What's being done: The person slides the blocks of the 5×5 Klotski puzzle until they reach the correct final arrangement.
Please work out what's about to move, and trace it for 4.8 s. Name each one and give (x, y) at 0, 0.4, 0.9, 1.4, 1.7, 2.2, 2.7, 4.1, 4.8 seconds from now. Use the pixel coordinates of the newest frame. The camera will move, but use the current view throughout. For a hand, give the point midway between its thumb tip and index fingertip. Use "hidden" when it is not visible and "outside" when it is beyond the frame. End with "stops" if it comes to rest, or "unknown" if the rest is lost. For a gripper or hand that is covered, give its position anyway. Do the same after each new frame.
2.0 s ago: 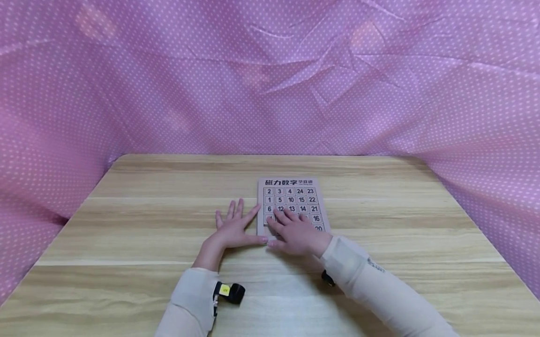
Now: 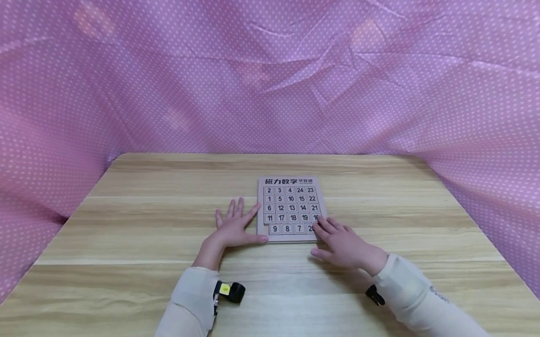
number 16 tile: (316, 217) (316, 217) (316, 218) (317, 220) (316, 221) (317, 224) stops
right hand: (308, 237) (303, 237) (306, 211) (302, 197) (301, 199) (302, 206) (298, 206) unknown

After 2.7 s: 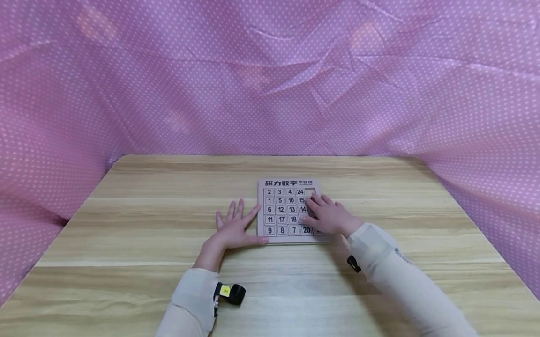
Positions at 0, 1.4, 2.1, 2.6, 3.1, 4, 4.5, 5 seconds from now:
number 3 tile: (279, 192) hidden (290, 192) stops

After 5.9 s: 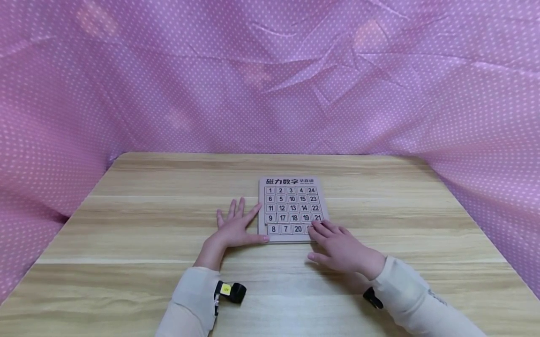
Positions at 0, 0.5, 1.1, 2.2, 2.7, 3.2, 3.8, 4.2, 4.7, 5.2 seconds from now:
number 21 tile: (317, 217) (317, 217) (317, 217) hidden hidden hidden hidden hidden (320, 228) (320, 228)

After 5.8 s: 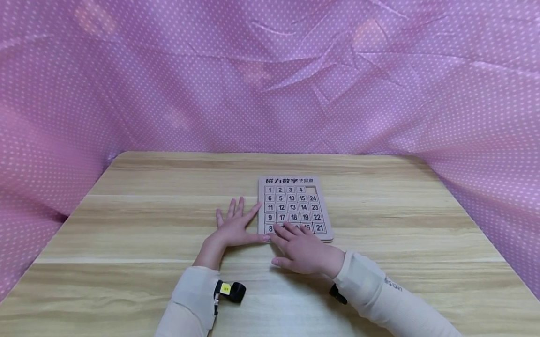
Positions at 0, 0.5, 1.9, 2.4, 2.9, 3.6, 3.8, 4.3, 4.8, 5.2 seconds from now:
number 21 tile: (320, 227) (320, 227) (318, 220) stops
number 16 tile: (307, 227) (307, 227) (307, 227) (307, 227) (307, 227) (307, 227) (307, 227) (311, 226) (318, 227) (320, 226)
number 8 tile: (271, 228) (271, 228) (271, 228) (271, 228) (271, 228) (271, 228) (272, 228) (274, 228) (281, 228) (284, 228)

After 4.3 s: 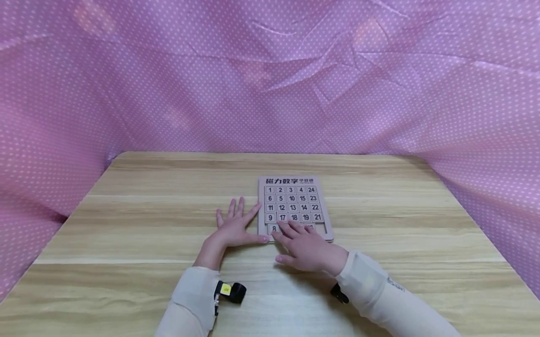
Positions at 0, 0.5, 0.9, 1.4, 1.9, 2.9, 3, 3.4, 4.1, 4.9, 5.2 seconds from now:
number 8 tile: (274, 228) (280, 228) (287, 228) stops
number 9 tile: (270, 218) (270, 218) (270, 218) (270, 218) (270, 218) (271, 228) stops
right hand: (269, 244) (277, 243) (285, 242) (295, 214) (264, 210) unknown

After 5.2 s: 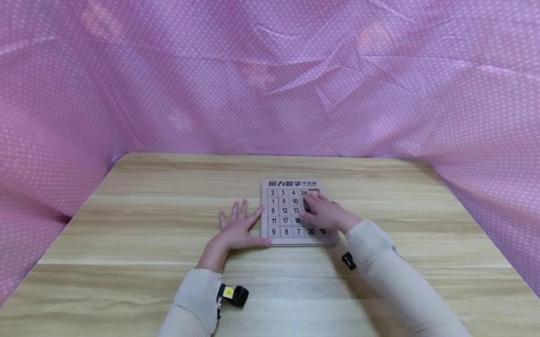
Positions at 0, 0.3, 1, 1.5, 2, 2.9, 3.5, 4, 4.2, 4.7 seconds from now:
number 23 tile: (316, 201) (316, 201) (314, 192) (315, 193) (315, 193) (315, 193) (315, 193) (309, 192) stops
number 16 tile: (323, 231) (322, 231) (320, 220) stops
number 20 tile: (311, 231) (311, 231) (311, 231) (311, 231) (311, 231) (311, 231) (311, 231) (311, 231) (311, 231) (326, 233)
number 9 tile: (273, 232) (273, 232) (273, 232) (273, 232) (286, 231) stops
right hand: (298, 205) (311, 225) (311, 227) (280, 238) (283, 243) (262, 208) (276, 214) (292, 203) (292, 205) (313, 239)

